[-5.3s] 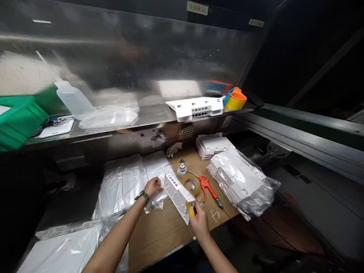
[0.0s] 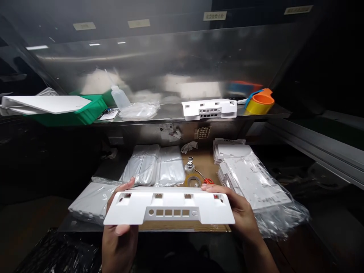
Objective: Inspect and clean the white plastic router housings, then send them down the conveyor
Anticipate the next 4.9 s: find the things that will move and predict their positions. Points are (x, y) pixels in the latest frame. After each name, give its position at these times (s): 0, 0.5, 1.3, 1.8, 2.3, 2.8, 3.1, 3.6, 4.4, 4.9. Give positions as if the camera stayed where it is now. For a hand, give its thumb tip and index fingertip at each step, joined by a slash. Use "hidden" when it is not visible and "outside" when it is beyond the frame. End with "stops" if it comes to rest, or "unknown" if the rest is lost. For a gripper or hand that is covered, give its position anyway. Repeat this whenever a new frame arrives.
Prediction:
white plastic router housing: (169, 206) (181, 208) (182, 190) (182, 191) (174, 195) (182, 197) (174, 203) (142, 215) (134, 207) (136, 206)
left hand: (125, 215)/(133, 184) (121, 238)/(130, 184) (129, 221)/(138, 189) (129, 219)/(134, 199) (144, 196)/(145, 196) (149, 204)/(150, 203) (116, 201)/(136, 197) (117, 220)/(119, 213) (119, 212)/(115, 201) (122, 210)/(116, 199)
right hand: (212, 202)/(208, 191) (221, 211)/(217, 195) (228, 200)/(221, 187) (227, 203)/(220, 188) (213, 201)/(209, 192) (214, 201)/(210, 194) (209, 209)/(205, 205) (193, 184)/(194, 180) (189, 170)/(188, 168) (190, 172)/(188, 168)

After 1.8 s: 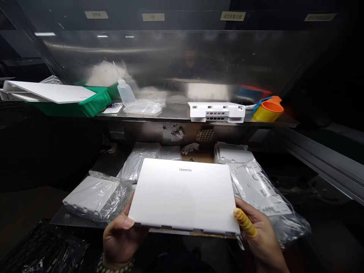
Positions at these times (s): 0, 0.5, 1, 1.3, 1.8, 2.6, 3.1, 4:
white plastic router housing: (185, 195) (175, 198) (183, 200) (175, 206) (140, 214) (132, 206) (133, 205) (137, 198)
small white wipe: hidden hidden hidden hidden hidden (187, 169) (187, 169) (192, 163)
left hand: (127, 219)/(133, 199) (145, 197)/(145, 196) (150, 206)/(151, 206) (116, 200)/(136, 197) (114, 219)/(116, 211) (116, 210)/(112, 198) (119, 208)/(114, 196) (119, 204)/(117, 192)
right hand: (232, 211)/(224, 194) (216, 207)/(211, 197) (215, 207)/(211, 199) (210, 214)/(206, 210) (192, 186)/(193, 182) (190, 172)/(188, 170) (190, 173)/(188, 170) (196, 166)/(192, 161)

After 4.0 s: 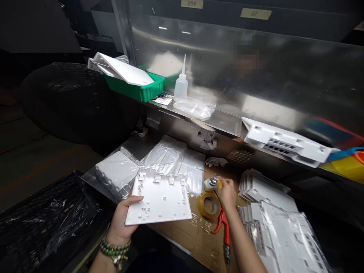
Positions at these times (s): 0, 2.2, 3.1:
white plastic router housing: (160, 198) (172, 191) (167, 221)
small white wipe: (218, 180) (228, 213) (231, 194)
left hand: (146, 198)/(143, 181) (141, 200)/(148, 168) (135, 227)/(140, 188)
right hand: (222, 187)/(218, 178) (238, 223)/(230, 214) (241, 200)/(232, 192)

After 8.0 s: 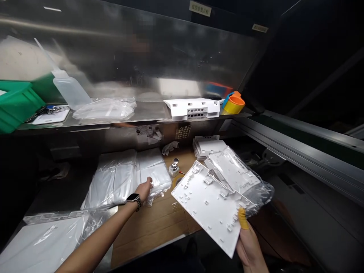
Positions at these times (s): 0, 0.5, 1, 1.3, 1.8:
white plastic router housing: (212, 206) (171, 198) (173, 193) (165, 193) (163, 194)
left hand: (156, 186)/(154, 183) (156, 183)/(155, 181) (153, 179)/(153, 176) (155, 179)/(155, 176) (153, 171)/(157, 163)
right hand: (236, 210)/(227, 204) (181, 202)/(180, 198) (180, 203)/(179, 198) (172, 204)/(171, 196) (171, 207)/(167, 195)

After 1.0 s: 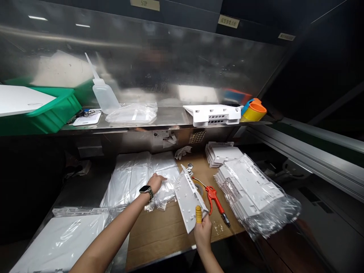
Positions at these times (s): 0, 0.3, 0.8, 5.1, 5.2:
white plastic router housing: (189, 199) (183, 198) (179, 199) outside outside
clear plastic bag: (165, 178) (163, 178) (163, 178) outside outside
left hand: (167, 183)/(167, 179) (170, 183)/(169, 179) (168, 174)/(172, 166) outside/(138, 226) outside/(140, 224)
right hand: (197, 210)/(195, 205) (189, 210)/(188, 202) (188, 214)/(184, 200) (246, 215)/(248, 199) (245, 214)/(244, 198)

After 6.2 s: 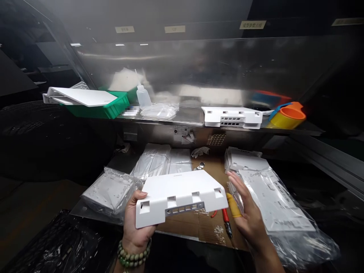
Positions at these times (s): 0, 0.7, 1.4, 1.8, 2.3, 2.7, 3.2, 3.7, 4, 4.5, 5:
white plastic router housing: (181, 197) (173, 190) (178, 194) (177, 194) (181, 197) (166, 197) (149, 191) (155, 188) (156, 185) (161, 184) (166, 186)
small white wipe: hidden hidden hidden hidden hidden hidden hidden (198, 170) (197, 169) (175, 177) (169, 192)
left hand: (149, 194)/(159, 179) (144, 194)/(153, 174) (119, 201)/(142, 185) (151, 193)/(155, 190) (158, 205)/(162, 201) (152, 205)/(152, 198) (142, 200)/(141, 195) (147, 197)/(147, 193) (148, 197)/(148, 192) (159, 202)/(164, 192) (163, 203)/(168, 196)
right hand: (231, 201)/(229, 181) (204, 210)/(202, 185) (227, 201)/(219, 194) (228, 198)/(222, 184) (221, 198)/(218, 189) (205, 186)/(200, 181) (202, 185)/(200, 181) (197, 171)/(199, 169) (197, 168)/(198, 168) (179, 183)/(173, 181) (181, 192)/(174, 187)

